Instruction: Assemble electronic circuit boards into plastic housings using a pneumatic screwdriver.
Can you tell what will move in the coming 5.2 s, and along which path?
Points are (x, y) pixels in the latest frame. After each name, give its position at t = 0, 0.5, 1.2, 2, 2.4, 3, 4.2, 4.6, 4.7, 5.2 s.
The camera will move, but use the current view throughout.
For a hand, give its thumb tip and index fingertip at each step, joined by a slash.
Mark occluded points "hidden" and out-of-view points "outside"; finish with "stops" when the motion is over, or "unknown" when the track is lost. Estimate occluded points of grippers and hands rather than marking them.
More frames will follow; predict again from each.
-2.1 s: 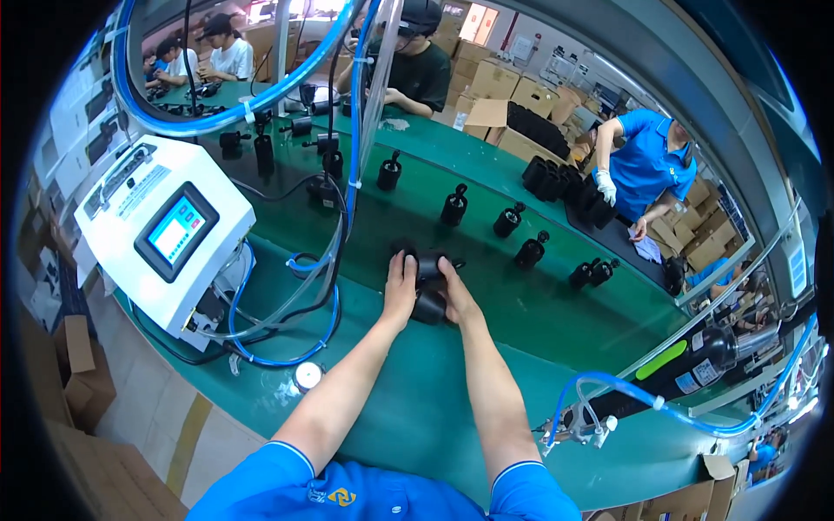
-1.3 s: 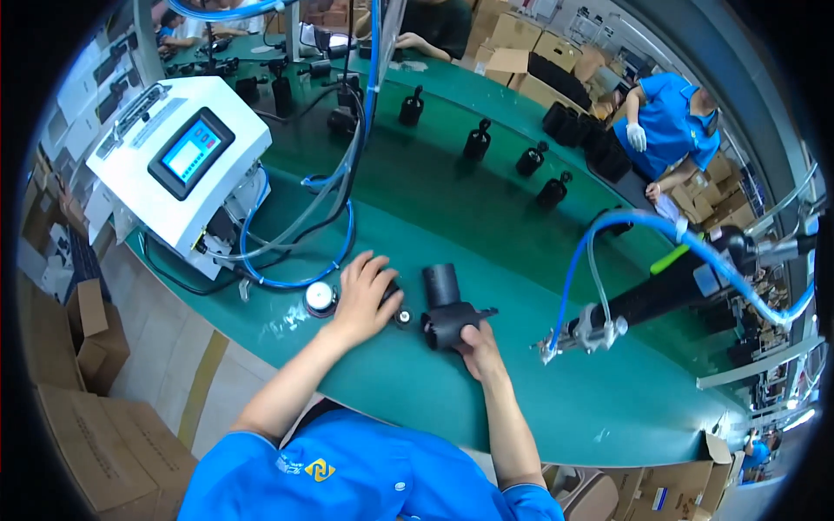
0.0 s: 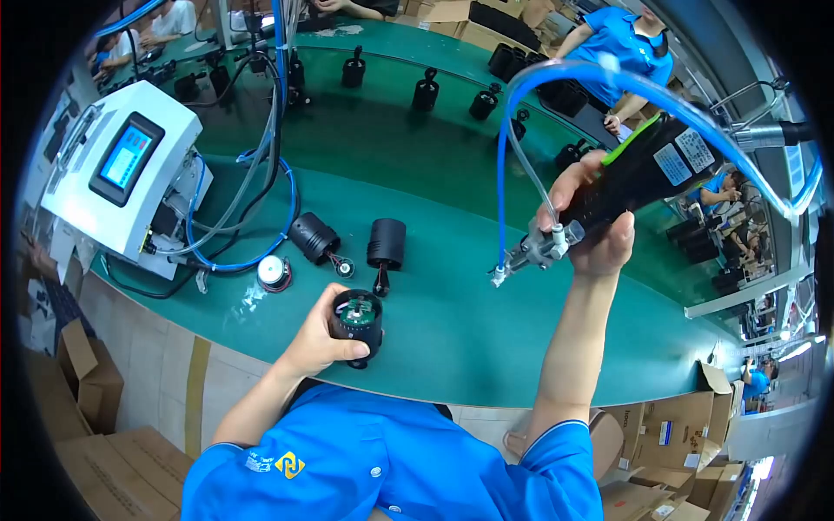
black cylindrical housing with circuit board: (356, 320) (367, 313) (367, 310) (368, 306) (340, 306) (342, 314) (359, 316) (362, 317) (362, 318) (328, 308)
black and green pneumatic screwdriver: (623, 186) (634, 180) (619, 173) (593, 162) (590, 156) (569, 176) (565, 159) (568, 160) (568, 160) (630, 149)
left hand: (365, 355)/(372, 301) (399, 345)/(393, 293) unknown
right hand: (628, 224)/(580, 152) (699, 179)/(626, 98) unknown

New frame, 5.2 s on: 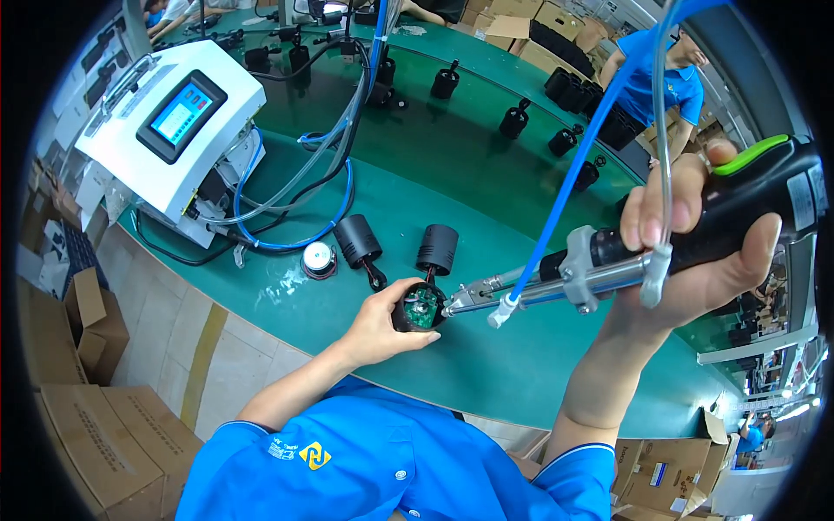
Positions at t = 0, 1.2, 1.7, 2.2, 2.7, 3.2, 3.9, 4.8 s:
black cylindrical housing with circuit board: (418, 309) (439, 309) (443, 310) (447, 311) (446, 312) (490, 160) (549, 169) (549, 169)
black cylindrical housing with circuit board: (437, 250) (437, 250) (437, 250) (437, 250) (437, 250) (437, 250) (439, 251) (454, 311)
black and green pneumatic screwdriver: (704, 218) (690, 243) (663, 244) (665, 246) (655, 250) (715, 248) (698, 238) (681, 220)
left hand: (433, 339)/(427, 285) (443, 339)/(444, 287) (444, 342)/(447, 285) (445, 342)/(450, 286) (445, 344)/(452, 290) (487, 176)/(496, 165) (470, 228)/(432, 213) (456, 341)/(468, 288)
right hand: (764, 230)/(714, 130) (759, 252)/(707, 158) (728, 249)/(658, 158) (731, 252)/(664, 162) (719, 258)/(650, 172) (743, 254)/(708, 205) (710, 246)/(676, 205) (738, 221)/(681, 135)

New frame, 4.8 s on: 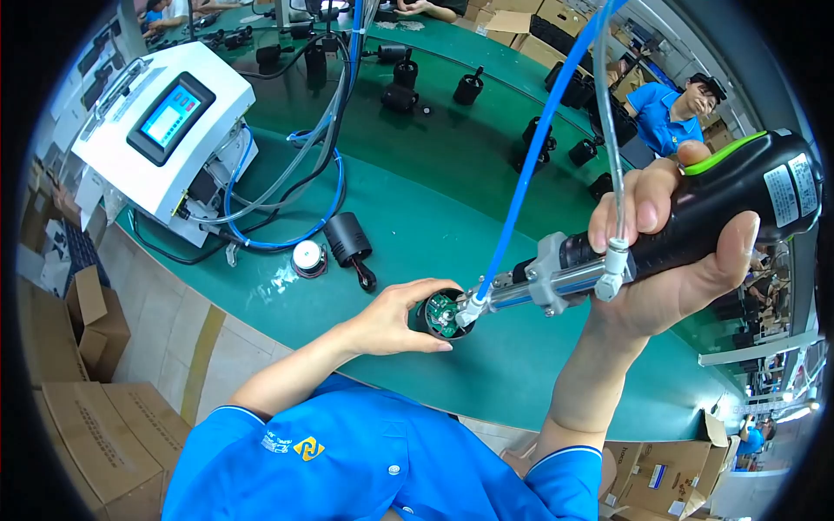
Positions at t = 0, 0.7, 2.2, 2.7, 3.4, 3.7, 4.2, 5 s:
black cylindrical housing with circuit board: (442, 315) (450, 327) (431, 318) (433, 327) (435, 319) (446, 328) (451, 342) (452, 349)
black and green pneumatic screwdriver: (684, 221) (662, 232) (713, 225) (668, 218) (730, 221) (683, 222) (669, 224) (661, 235)
left hand: (445, 345)/(457, 290) (447, 359)/(464, 302) (427, 351)/(450, 302) (423, 364)/(450, 302) (426, 354)/(455, 305) (428, 359)/(462, 308) (428, 365)/(458, 322) (427, 372)/(462, 337)
right hand: (749, 224)/(683, 124) (730, 241)/(662, 142) (780, 232)/(718, 114) (737, 218)/(665, 127) (777, 219)/(709, 124) (764, 212)/(682, 107) (749, 218)/(656, 110) (746, 238)/(635, 117)

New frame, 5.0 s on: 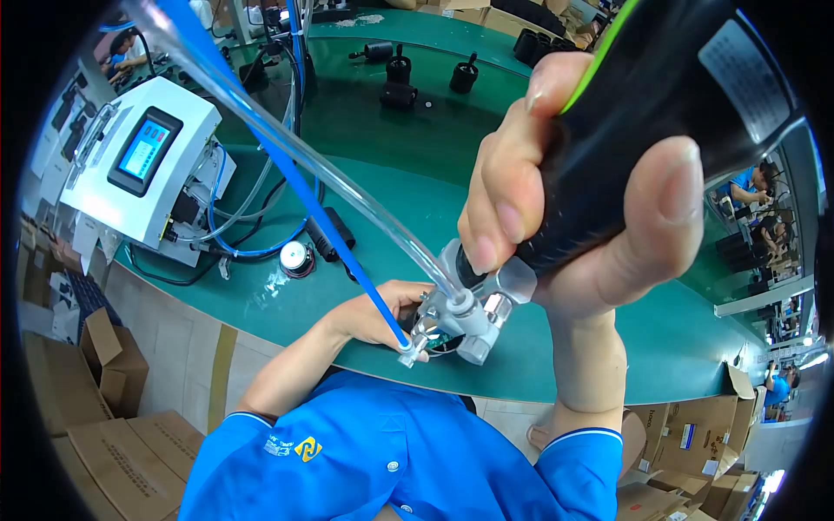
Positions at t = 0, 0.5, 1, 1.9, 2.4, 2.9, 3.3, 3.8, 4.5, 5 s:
black cylindrical housing with circuit board: (437, 326) (397, 294) (394, 296) (455, 299) (457, 255) (491, 116) (517, 119) stops
black cylindrical housing with circuit board: (399, 96) (399, 96) (399, 96) (399, 96) (399, 96) (399, 96) (399, 96) (431, 97) (473, 124) (405, 259)
black and green pneumatic screwdriver: (606, 150) (661, 148) (618, 159) (674, 187) (682, 151) (725, 182) (710, 169) (700, 165) (696, 179) (673, 142)
left hand: (421, 354)/(452, 313) (413, 331)/(426, 270) (419, 329)/(432, 271) (456, 335)/(470, 281) (460, 286)/(467, 236) (493, 140)/(499, 131) (493, 122)/(489, 111) (435, 93)/(412, 101) (483, 134)/(469, 127) (414, 286)/(410, 227)
right hand: (718, 134)/(540, 30) (758, 138)/(627, 19) (714, 151)/(593, 63) (715, 194)/(625, 122) (716, 133)/(650, 85) (731, 175)/(701, 143) (711, 177)/(682, 144) (701, 177)/(668, 137) (693, 190)/(661, 155) (725, 126)/(647, 62)

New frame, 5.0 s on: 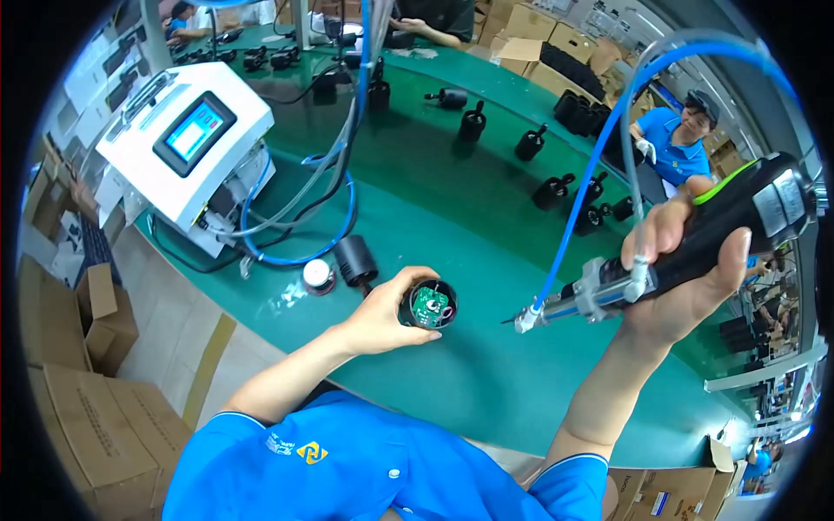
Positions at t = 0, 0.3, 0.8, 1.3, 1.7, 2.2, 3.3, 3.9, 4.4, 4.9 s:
black cylindrical housing with circuit board: (427, 305) (417, 324) (413, 312) (425, 324) (437, 338) (438, 343) (423, 334) (433, 336) (441, 341) (444, 347)
black and green pneumatic screwdriver: (691, 245) (676, 235) (669, 233) (660, 227) (647, 232) (635, 237) (633, 229) (619, 226) (643, 226) (623, 231)
left hand: (430, 331)/(436, 274) (415, 349)/(426, 297) (415, 333)/(420, 288) (421, 352)/(435, 302) (421, 365)/(446, 317) (421, 368)/(446, 320) (423, 366)/(434, 314) (426, 370)/(442, 315) (434, 372)/(450, 320) (437, 377)/(452, 324)
right hand: (739, 235)/(684, 169) (742, 225)/(673, 133) (740, 230)/(671, 132) (731, 226)/(654, 130) (719, 234)/(639, 132) (715, 234)/(631, 136) (696, 226)/(629, 155) (691, 230)/(621, 156) (708, 220)/(633, 137) (683, 228)/(611, 156)

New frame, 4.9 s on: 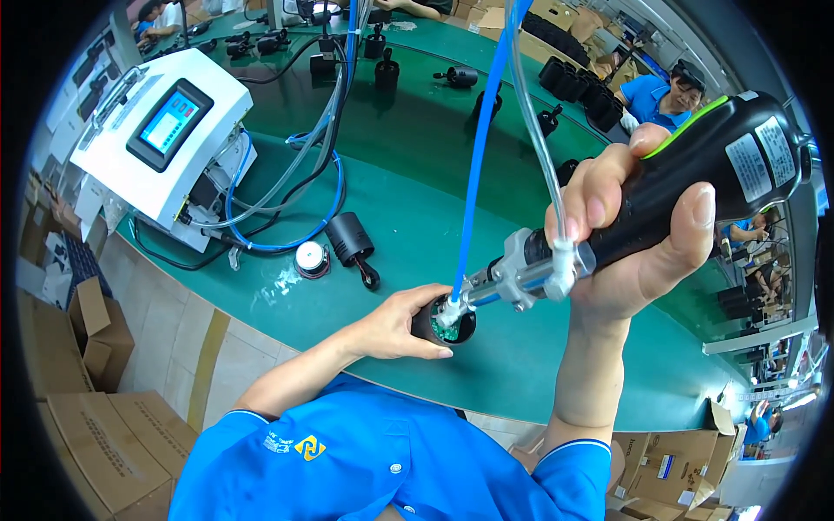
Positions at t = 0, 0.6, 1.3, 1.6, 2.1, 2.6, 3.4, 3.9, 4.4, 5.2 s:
black cylindrical housing with circuit board: (447, 320) (424, 303) (431, 307) (433, 306) (437, 303) (465, 295) (533, 148) stops
black cylindrical housing with circuit board: (461, 77) (461, 77) (461, 77) (461, 77) (461, 77) (461, 77) (461, 77) (490, 76) (563, 93) (449, 296)
black and green pneumatic screwdriver: (645, 198) (671, 205) (637, 215) (710, 217) (660, 227) (670, 224) (734, 224) (728, 217) (705, 209) (683, 206)
left hand: (445, 353)/(456, 297) (428, 341)/(434, 284) (436, 342)/(445, 288) unknown
right hand: (704, 197)/(630, 121) (736, 203)/(674, 117) (703, 217)/(638, 144) (773, 215)/(715, 123) (727, 229)/(661, 147) (722, 228)/(659, 152) (742, 223)/(721, 193) (749, 230)/(727, 190) (695, 212)/(682, 186) (434, 334)/(489, 257)

